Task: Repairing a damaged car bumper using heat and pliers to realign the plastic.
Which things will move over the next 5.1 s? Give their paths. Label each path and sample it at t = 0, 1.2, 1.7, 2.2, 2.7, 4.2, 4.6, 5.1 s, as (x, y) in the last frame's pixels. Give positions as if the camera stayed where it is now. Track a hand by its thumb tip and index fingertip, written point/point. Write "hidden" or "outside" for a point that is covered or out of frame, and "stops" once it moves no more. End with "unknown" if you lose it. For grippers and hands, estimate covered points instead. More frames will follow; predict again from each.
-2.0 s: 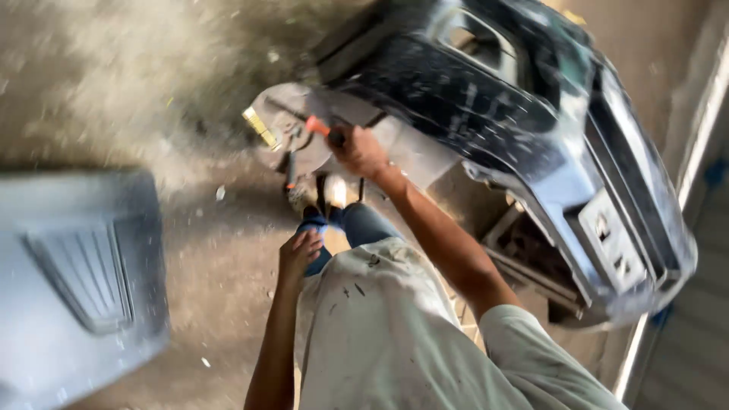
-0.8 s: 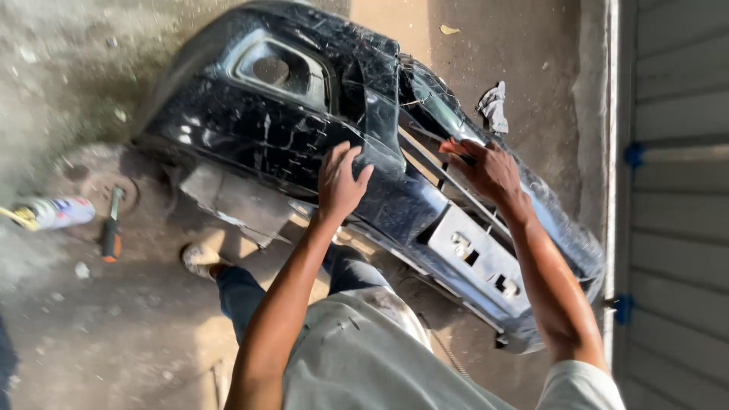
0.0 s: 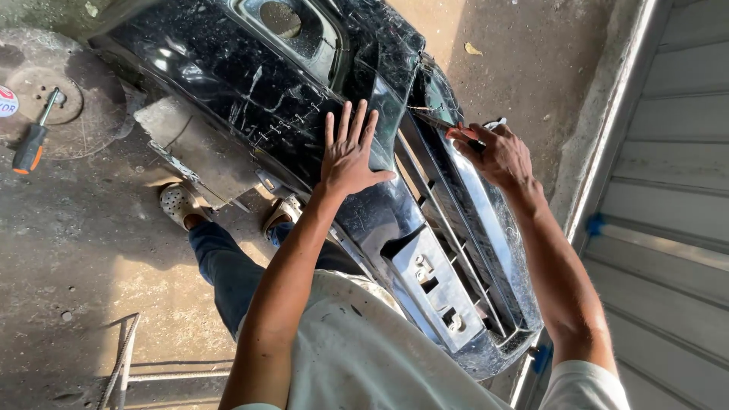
right hand: (456, 144)/(461, 133) (456, 132)/(464, 128) (452, 133)/(461, 128) (453, 131)/(461, 126) (451, 129)/(464, 125) (459, 145)/(464, 137) (453, 141)/(460, 138) (457, 138)/(458, 146)

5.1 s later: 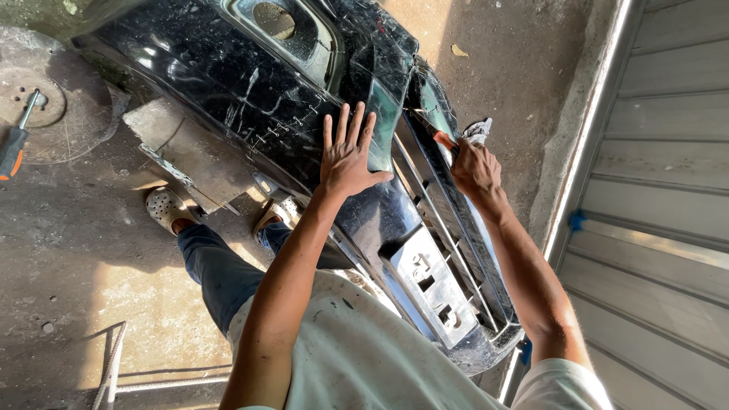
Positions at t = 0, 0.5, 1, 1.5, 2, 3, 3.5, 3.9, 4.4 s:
red-handled long-nose pliers: (442, 138) (439, 144) (462, 155) (442, 190) (426, 168) (407, 216) (379, 227) (408, 190) (403, 182)
right hand: (456, 143)/(457, 150) (454, 150)/(454, 156) (460, 170)/(465, 166) (437, 203)/(447, 196) (418, 177)/(433, 167) (403, 231)/(409, 217) (379, 245)/(384, 223) (411, 201)/(393, 196) (412, 187)/(392, 184)

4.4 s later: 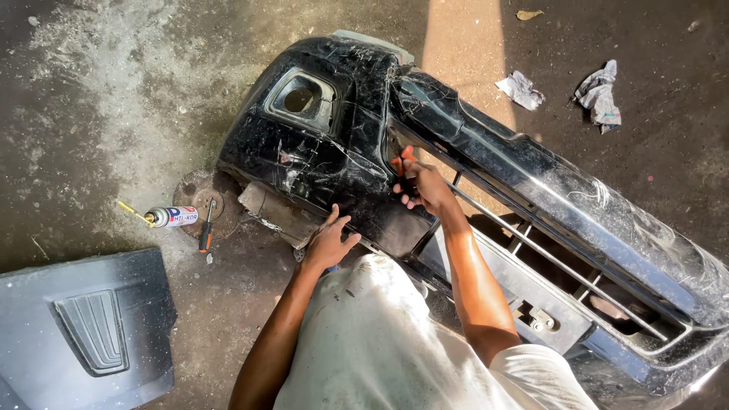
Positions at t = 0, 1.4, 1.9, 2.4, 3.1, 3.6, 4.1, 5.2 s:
red-handled long-nose pliers: (403, 159) (410, 157) (396, 155) (392, 168) (301, 210) (271, 241) (280, 214) (268, 199)
left hand: (358, 236)/(347, 215) (358, 229)/(343, 211) (362, 231)/(350, 209) (361, 228)/(351, 212) (312, 242)/(311, 225) (275, 244)/(277, 234) (276, 240)/(275, 238) (199, 232)/(197, 236)
right hand: (410, 160)/(397, 165) (408, 163)/(397, 168) (401, 166)/(395, 171) (407, 181)/(400, 175) (335, 218)/(342, 206) (307, 250)/(315, 243) (311, 228)/(322, 209) (293, 212)/(295, 208)

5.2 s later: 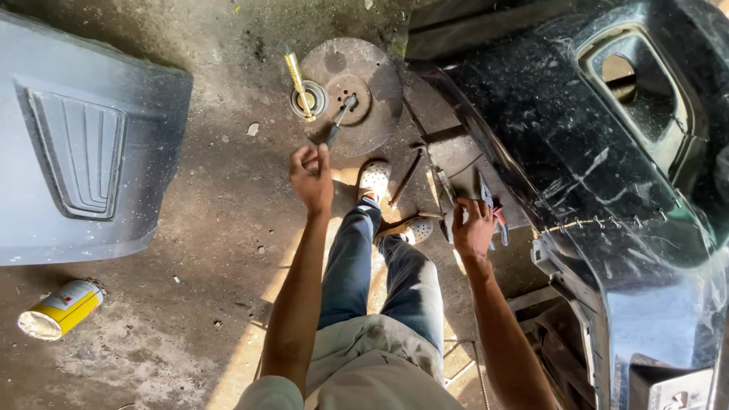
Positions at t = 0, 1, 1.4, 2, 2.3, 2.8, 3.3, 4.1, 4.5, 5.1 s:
red-handled long-nose pliers: (490, 208) (491, 210) (490, 211) (477, 178) stops
butane canister with brass torch head: (308, 100) (308, 100) (308, 100) (297, 77) (293, 95) (247, 122) (264, 109) (262, 139) (265, 147) (258, 134)
left hand: (325, 148)/(312, 146) (316, 118)/(310, 122) (312, 112)/(307, 120) (303, 84)/(287, 88) (260, 83)/(253, 83) (234, 118)/(227, 117) (273, 222)/(266, 219) (255, 134)/(260, 132) (275, 146)/(259, 147) (259, 146)/(245, 140)
right hand: (456, 205)/(460, 201) (433, 212)/(449, 196) (465, 220)/(470, 215) (437, 264)/(438, 262) (410, 255)/(413, 251) (367, 261)/(372, 256) (365, 238)/(369, 233) (368, 256)/(369, 251) (368, 255)/(371, 251) (356, 249)/(359, 244)

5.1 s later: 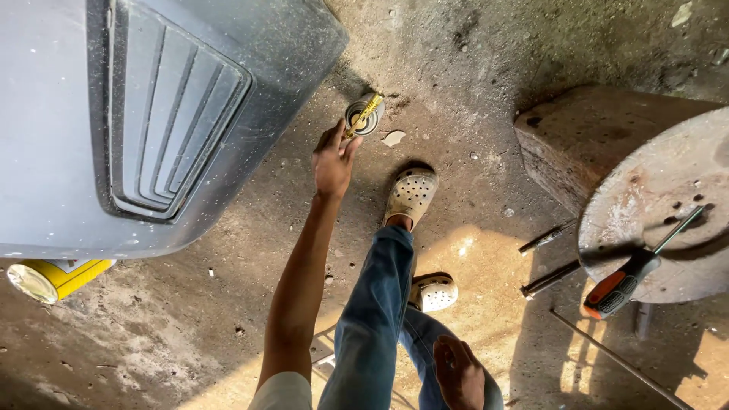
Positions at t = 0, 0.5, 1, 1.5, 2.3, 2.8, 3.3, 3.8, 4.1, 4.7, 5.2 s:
butane canister with brass torch head: (363, 115) (365, 107) (365, 107) (361, 95) (350, 95) (354, 96) (350, 96) (355, 99) (347, 99) (330, 95) (362, 85)
left hand: (361, 138)/(342, 116) (369, 155)/(327, 119) (387, 299)/(374, 272) (384, 261)/(371, 236) (388, 257)/(378, 231) (388, 262)/(376, 227) (384, 258)/(375, 226) (385, 255)/(373, 222) (386, 247)/(373, 219) (355, 225)/(362, 229) (370, 126)/(348, 109)
right hand: (437, 345)/(443, 338) (443, 345)/(446, 337) (419, 260)/(421, 256) (355, 121)/(365, 138) (344, 127)/(361, 134) (350, 115)/(358, 130) (346, 117)/(357, 129) (355, 120)/(362, 131) (351, 127)/(355, 130) (336, 131)/(338, 130) (376, 242)/(379, 244)

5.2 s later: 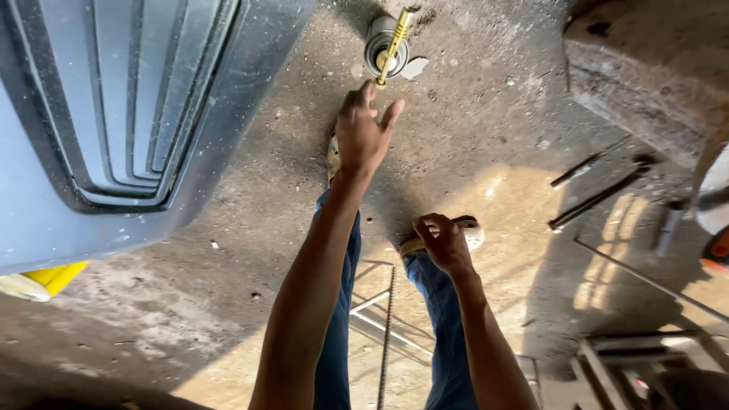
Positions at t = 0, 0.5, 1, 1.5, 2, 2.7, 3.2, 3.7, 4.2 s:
butane canister with brass torch head: (386, 49) (379, 48) (370, 50) (373, 50) (375, 43) (367, 46) stops
left hand: (401, 98)/(371, 80) (368, 80)/(362, 76) (354, 77)/(346, 74) (353, 77)/(348, 74) (356, 71)/(349, 63) (350, 82)/(340, 78) (377, 164)/(374, 173) (364, 279)/(366, 266) outside/(611, 391)
right hand: (416, 222)/(419, 222) (424, 226)/(426, 217) (434, 227)/(436, 216) (435, 228)/(436, 217) (434, 229)/(437, 219) (447, 234)/(450, 224) (437, 248)/(437, 247) (464, 359)/(460, 349) outside

